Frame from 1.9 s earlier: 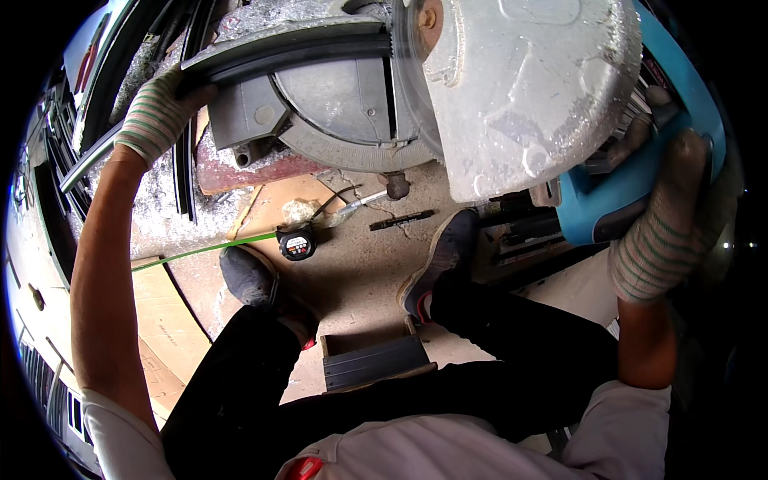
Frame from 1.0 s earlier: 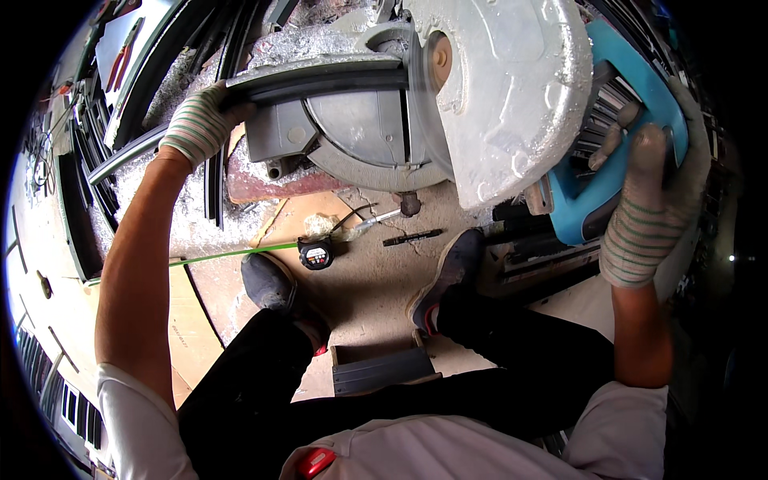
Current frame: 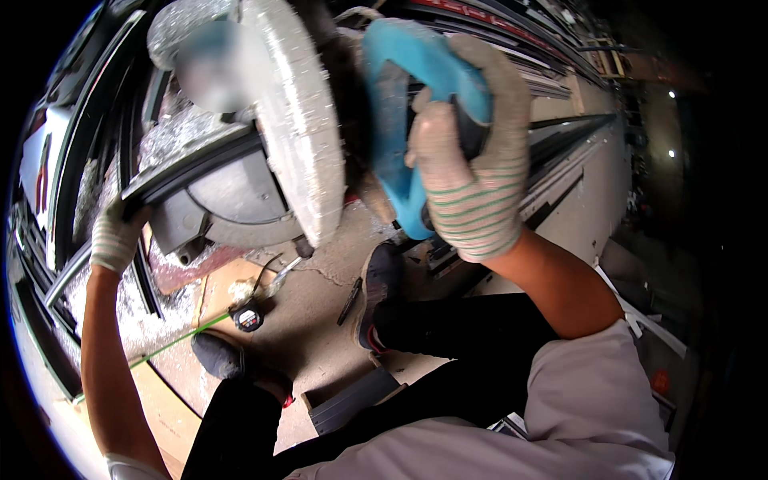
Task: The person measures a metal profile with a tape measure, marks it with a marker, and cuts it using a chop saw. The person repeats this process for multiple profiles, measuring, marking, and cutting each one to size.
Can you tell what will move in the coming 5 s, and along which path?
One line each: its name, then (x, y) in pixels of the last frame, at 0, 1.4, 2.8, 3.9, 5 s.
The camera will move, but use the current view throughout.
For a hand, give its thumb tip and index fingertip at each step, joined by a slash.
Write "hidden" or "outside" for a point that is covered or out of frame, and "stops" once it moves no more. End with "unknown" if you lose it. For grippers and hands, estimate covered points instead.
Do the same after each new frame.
chop saw with blue handle: (300, 132) (336, 125) (321, 161) (305, 175) (297, 176)
right hand: (429, 115)/(460, 50) (416, 123)/(457, 56) (424, 129)/(467, 65) (427, 141)/(467, 87) (422, 160)/(462, 103)

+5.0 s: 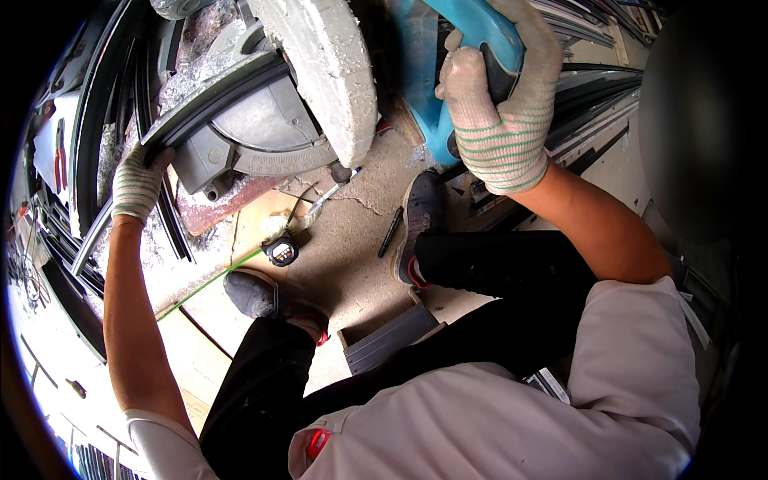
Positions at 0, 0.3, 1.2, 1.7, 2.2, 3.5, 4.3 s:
chop saw with blue handle: (324, 78) (323, 81) (321, 95) (322, 100) (319, 100) (310, 41) (317, 22)
dark grey metal profile: (156, 144) (155, 146) (156, 142) (156, 143) (155, 143) (134, 204) (184, 363)
left hand: (168, 153)/(161, 142) (168, 153)/(161, 141) (169, 151)/(160, 139) (169, 150)/(160, 140) (169, 151)/(161, 140) (144, 209)/(134, 209) (195, 384)/(175, 381)
right hand: (467, 60)/outside (467, 64)/(504, 3) (461, 77)/(503, 18) (456, 84)/(499, 26) (446, 97)/(489, 38) unknown

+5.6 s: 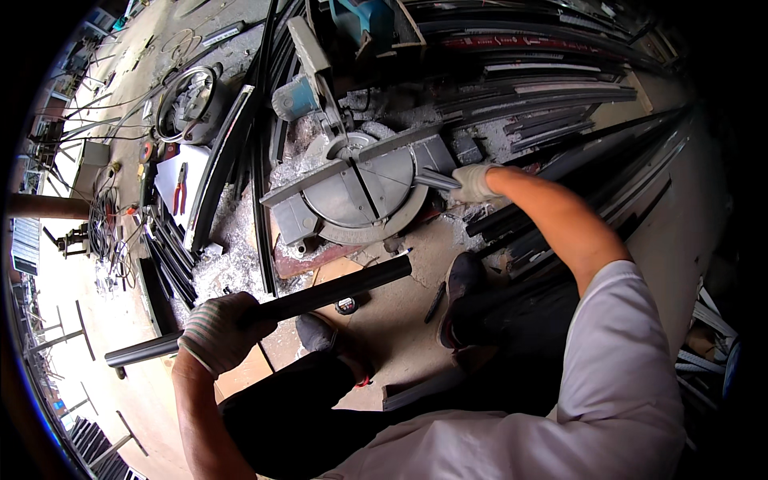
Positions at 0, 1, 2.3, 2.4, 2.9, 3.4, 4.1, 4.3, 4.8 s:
dark grey metal profile: (258, 316) (245, 316) (160, 317) (160, 315) (153, 315) (138, 324) (143, 318) (145, 317) (147, 326)
black tape measure with green tape: (346, 305) (346, 305) (345, 303) (347, 302) (344, 309) (354, 291) (363, 340) (356, 354) (367, 339)
left hand: (270, 324)/(259, 314) (264, 321)/(254, 312) (113, 311)/(123, 312) (113, 310)/(123, 314) (113, 310)/(125, 303) (110, 322)/(128, 309) (110, 325)/(129, 306) (111, 327)/(130, 304) (108, 335)/(123, 310)
right hand: (456, 195)/(466, 191) (362, 309)/(379, 278) (343, 305)/(339, 283) (352, 310)/(342, 285) (350, 319)/(342, 293) (361, 302)/(354, 273) (376, 344)/(361, 300) (368, 362)/(352, 304) (376, 344)/(366, 294)

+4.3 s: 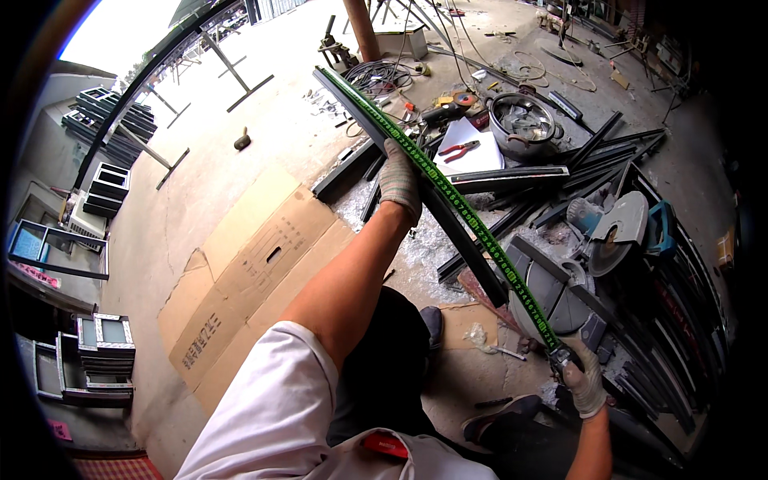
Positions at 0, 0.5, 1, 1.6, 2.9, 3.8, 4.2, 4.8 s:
dark grey metal profile: (414, 175) (408, 180) (405, 183) (403, 187) (402, 192) (394, 188) stops
left hand: (385, 138)/(416, 155) (378, 136)/(407, 148) (364, 137)/(394, 142) (369, 129)/(397, 134) (375, 130)/(387, 137) (359, 125)/(380, 130) (368, 129)/(382, 136) (357, 124)/(376, 132)
right hand: (568, 368)/(554, 342) (564, 368)/(558, 346) (557, 371)/(560, 337) (557, 378)/(570, 337) (555, 383)/(574, 334) (549, 382)/(574, 334) stops

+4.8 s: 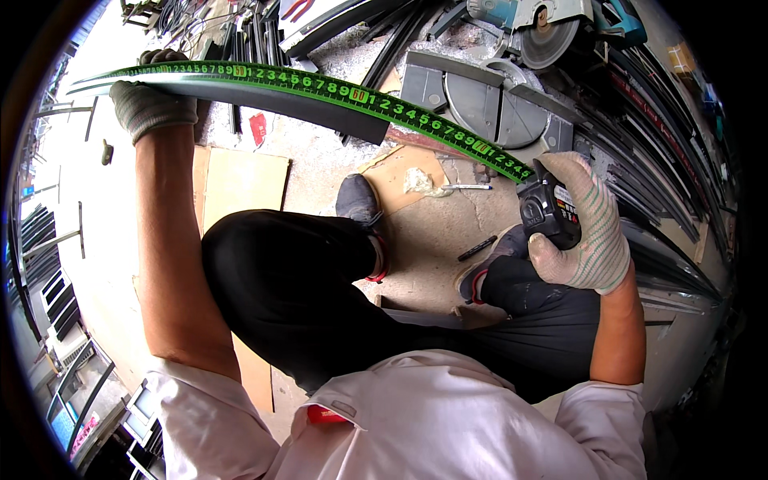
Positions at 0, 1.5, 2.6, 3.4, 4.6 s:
dark grey metal profile: (214, 90) (212, 92) (208, 88) (198, 109) (262, 195)
black tape measure with green tape: (548, 210) (543, 209) (538, 205) (519, 194) (492, 213)
left hand: (130, 67)/(150, 56) (135, 67)/(149, 61) (129, 72)/(145, 62) (141, 92)/(158, 90) (231, 186)/(244, 189)
right hand: (531, 244)/(546, 158) (530, 237)/(543, 156) (531, 232)/(536, 154) (508, 212)/(510, 162) (488, 230)/(483, 197)

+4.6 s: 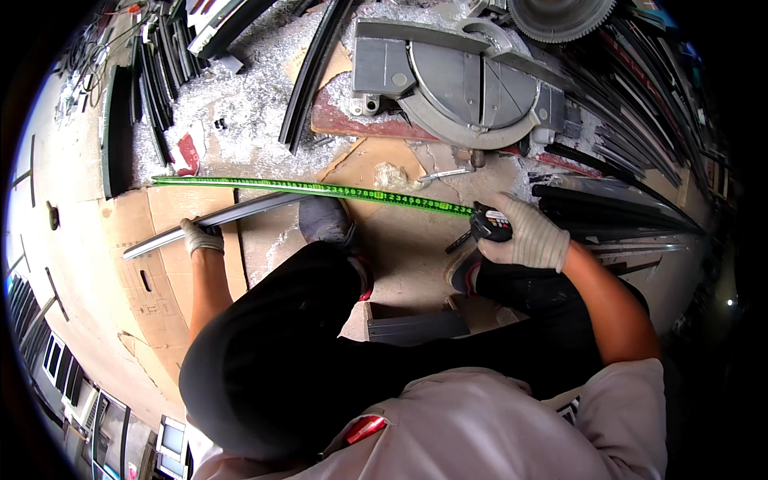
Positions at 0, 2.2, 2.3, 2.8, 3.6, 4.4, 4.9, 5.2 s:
dark grey metal profile: (216, 220) (273, 209) stops
black tape measure with green tape: (490, 224) (435, 204) stops
black marker: (458, 241) (466, 178) (468, 176) (484, 172) stops
long black metal profile: hidden (631, 285) (631, 285) (631, 285) (577, 281) (601, 288) (609, 291) (608, 290)
left hand: (181, 217)/(196, 215) (93, 141)/(116, 106) (119, 135)/(146, 92) (266, 180)/(263, 175) (281, 153)/(266, 163) (284, 144)/(261, 158) (284, 148)/(268, 160) (280, 157)/(262, 168)
right hand: (485, 246)/(476, 203) (483, 165)/(484, 168) (486, 163)/(486, 165) (610, 182)/(606, 186) (499, 261)/(497, 267) (533, 276)/(523, 279) (536, 279)/(524, 279) (533, 284)/(519, 286)

